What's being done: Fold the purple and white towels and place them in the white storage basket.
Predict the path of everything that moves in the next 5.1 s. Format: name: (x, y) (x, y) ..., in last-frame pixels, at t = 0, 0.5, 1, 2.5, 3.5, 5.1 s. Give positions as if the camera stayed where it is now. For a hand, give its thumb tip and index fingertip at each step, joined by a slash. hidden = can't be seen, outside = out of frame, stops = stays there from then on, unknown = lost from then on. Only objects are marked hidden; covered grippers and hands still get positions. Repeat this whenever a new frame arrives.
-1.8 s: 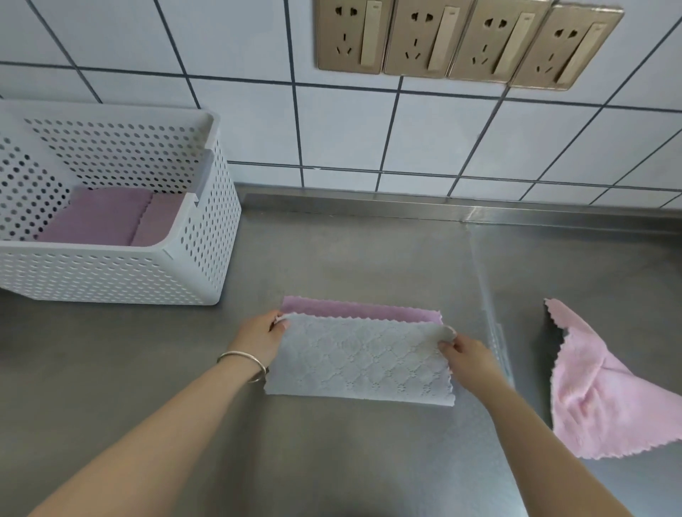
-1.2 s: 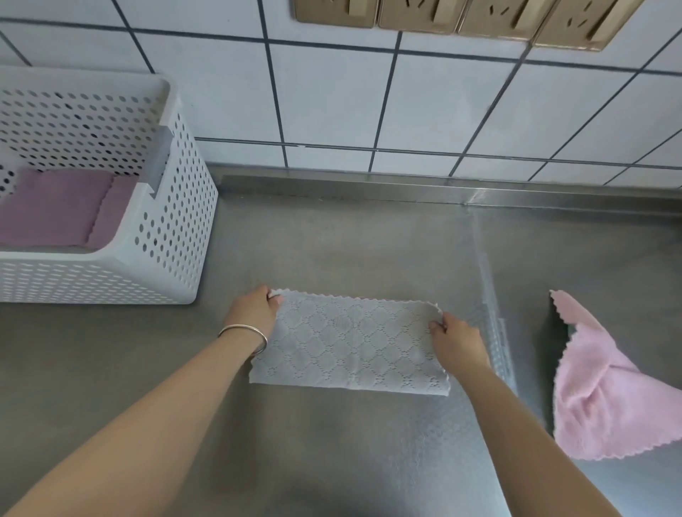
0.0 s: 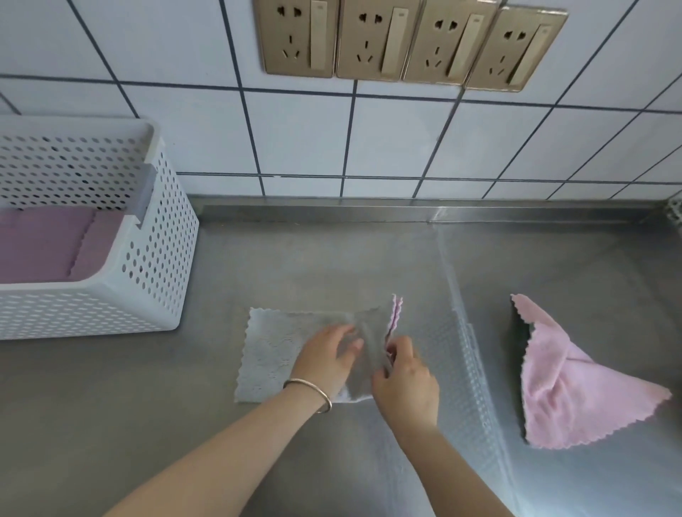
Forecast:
purple and white towel: (314, 350) (309, 344) (318, 343) (282, 353) (293, 389) (48, 237)
left hand: (361, 339)/(356, 322) (314, 319)/(319, 319) (305, 336)/(305, 337) (279, 357)/(266, 329) (256, 404)/(245, 392) (15, 236)/(23, 234)
right hand: (388, 367)/(391, 349) (321, 375)/(314, 362) (305, 376)/(290, 365) (287, 349)/(302, 331) (342, 402)/(340, 368) (75, 232)/(88, 235)

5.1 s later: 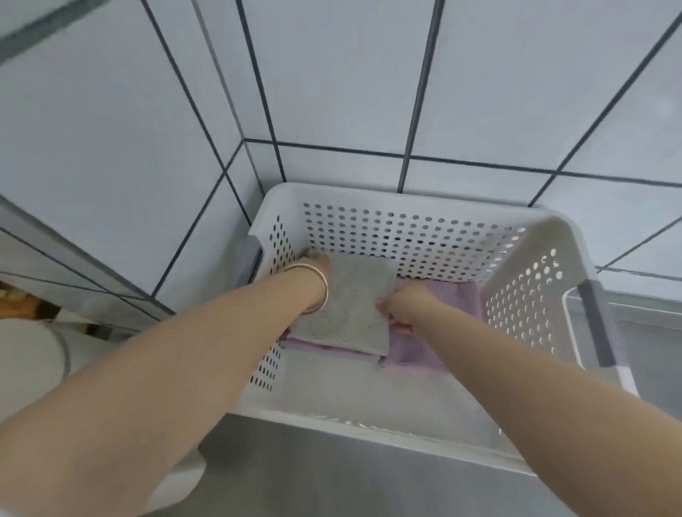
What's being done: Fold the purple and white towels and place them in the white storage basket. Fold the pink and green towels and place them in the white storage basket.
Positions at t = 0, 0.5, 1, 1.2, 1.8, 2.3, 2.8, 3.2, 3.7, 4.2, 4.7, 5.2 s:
purple and white towel: (350, 304) (356, 309) hidden hidden hidden (360, 315) stops
left hand: (323, 299)/(316, 291) (323, 281)/(333, 265) outside outside outside outside outside outside outside (552, 410)/(548, 418) (591, 496)/(589, 490) outside
right hand: (378, 303)/(383, 305) (390, 297)/(395, 306) outside outside outside outside outside outside outside outside outside outside

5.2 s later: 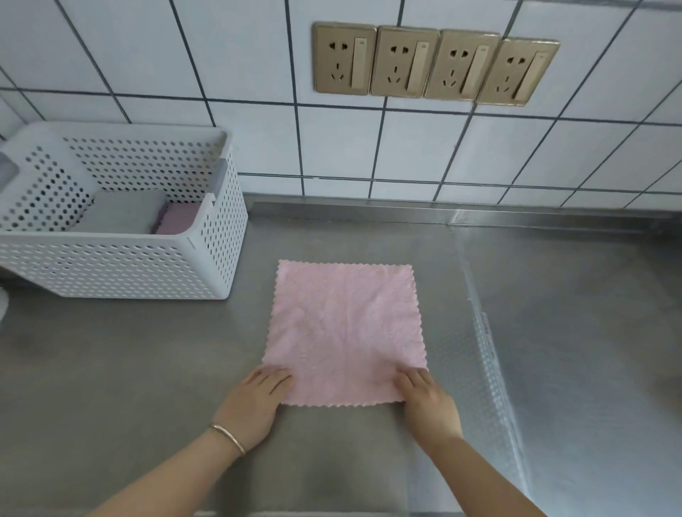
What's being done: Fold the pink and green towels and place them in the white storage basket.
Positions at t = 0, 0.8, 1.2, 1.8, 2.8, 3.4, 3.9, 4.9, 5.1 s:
pink and green towel: (345, 334) (350, 370) (351, 360) (351, 358) (329, 346) (313, 348) (309, 352) (310, 353) (315, 357)
left hand: (270, 405)/(287, 392) (273, 371)/(269, 386) (281, 324)/(279, 328) (279, 316)/(274, 314) (376, 330)/(373, 320) (286, 328)/(276, 343) (275, 341)/(268, 332) (275, 356)/(258, 350) (279, 356)/(269, 362)
right hand: (415, 403)/(398, 396) (429, 377)/(425, 382) (421, 334)/(416, 336) (416, 325)/(420, 337) (394, 360)/(395, 348) (337, 398)/(331, 331) (325, 396)/(324, 346) (347, 351)/(351, 329) (348, 365)/(346, 363)

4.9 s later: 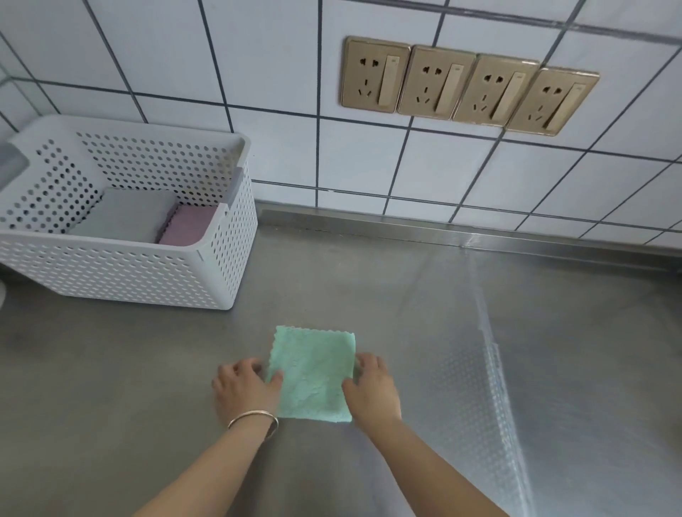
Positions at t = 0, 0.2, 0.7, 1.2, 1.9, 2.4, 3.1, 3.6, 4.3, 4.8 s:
pink and green towel: (312, 373) (317, 378) (258, 309) (127, 151) (205, 234) (201, 228) (202, 234) (210, 238) (192, 227) (192, 227)
left hand: (276, 374)/(259, 366) (280, 375)/(269, 379) (202, 304)/(170, 303) (86, 147)/(81, 142) (170, 223)/(178, 219) (172, 212)/(182, 206) (148, 254)/(169, 210) (137, 253)/(158, 241) (142, 238)/(159, 200) (138, 245)/(164, 204)
right hand: (352, 376)/(357, 352) (352, 391)/(349, 388) (309, 311)/(316, 316) (185, 150)/(186, 142) (234, 227)/(240, 230) (229, 218)/(235, 213) (209, 231)/(224, 207) (221, 225)/(238, 232) (176, 223)/(187, 190) (171, 246)/(176, 210)

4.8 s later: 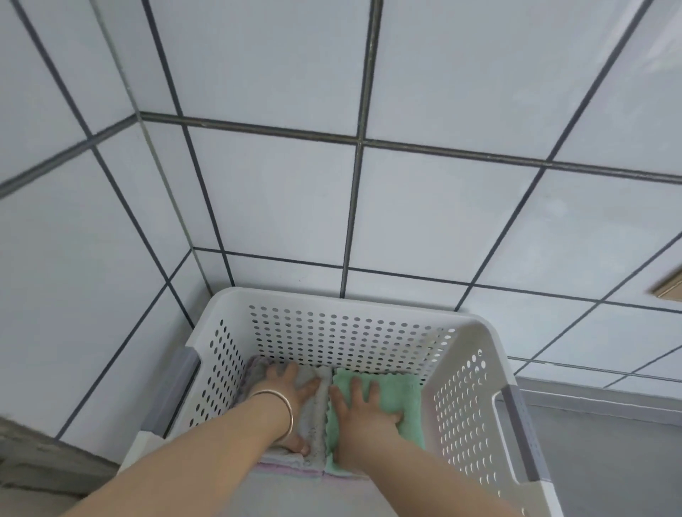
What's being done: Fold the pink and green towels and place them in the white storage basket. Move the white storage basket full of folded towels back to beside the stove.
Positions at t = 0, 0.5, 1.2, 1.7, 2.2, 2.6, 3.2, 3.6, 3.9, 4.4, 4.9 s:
purple and white towel: (286, 410) (286, 410) (292, 412) outside hidden hidden hidden hidden hidden hidden hidden
pink and green towel: (378, 416) (378, 416) (402, 440) outside hidden hidden hidden hidden hidden hidden hidden
white perforated storage basket: (336, 426) (336, 426) (354, 439) outside hidden hidden hidden hidden hidden hidden hidden
left hand: (303, 451)/(318, 372) (272, 382)/(260, 326) (193, 409)/(182, 373) outside unknown
right hand: (340, 446)/(335, 381) (411, 447)/(398, 390) (597, 500)/(575, 466) unknown

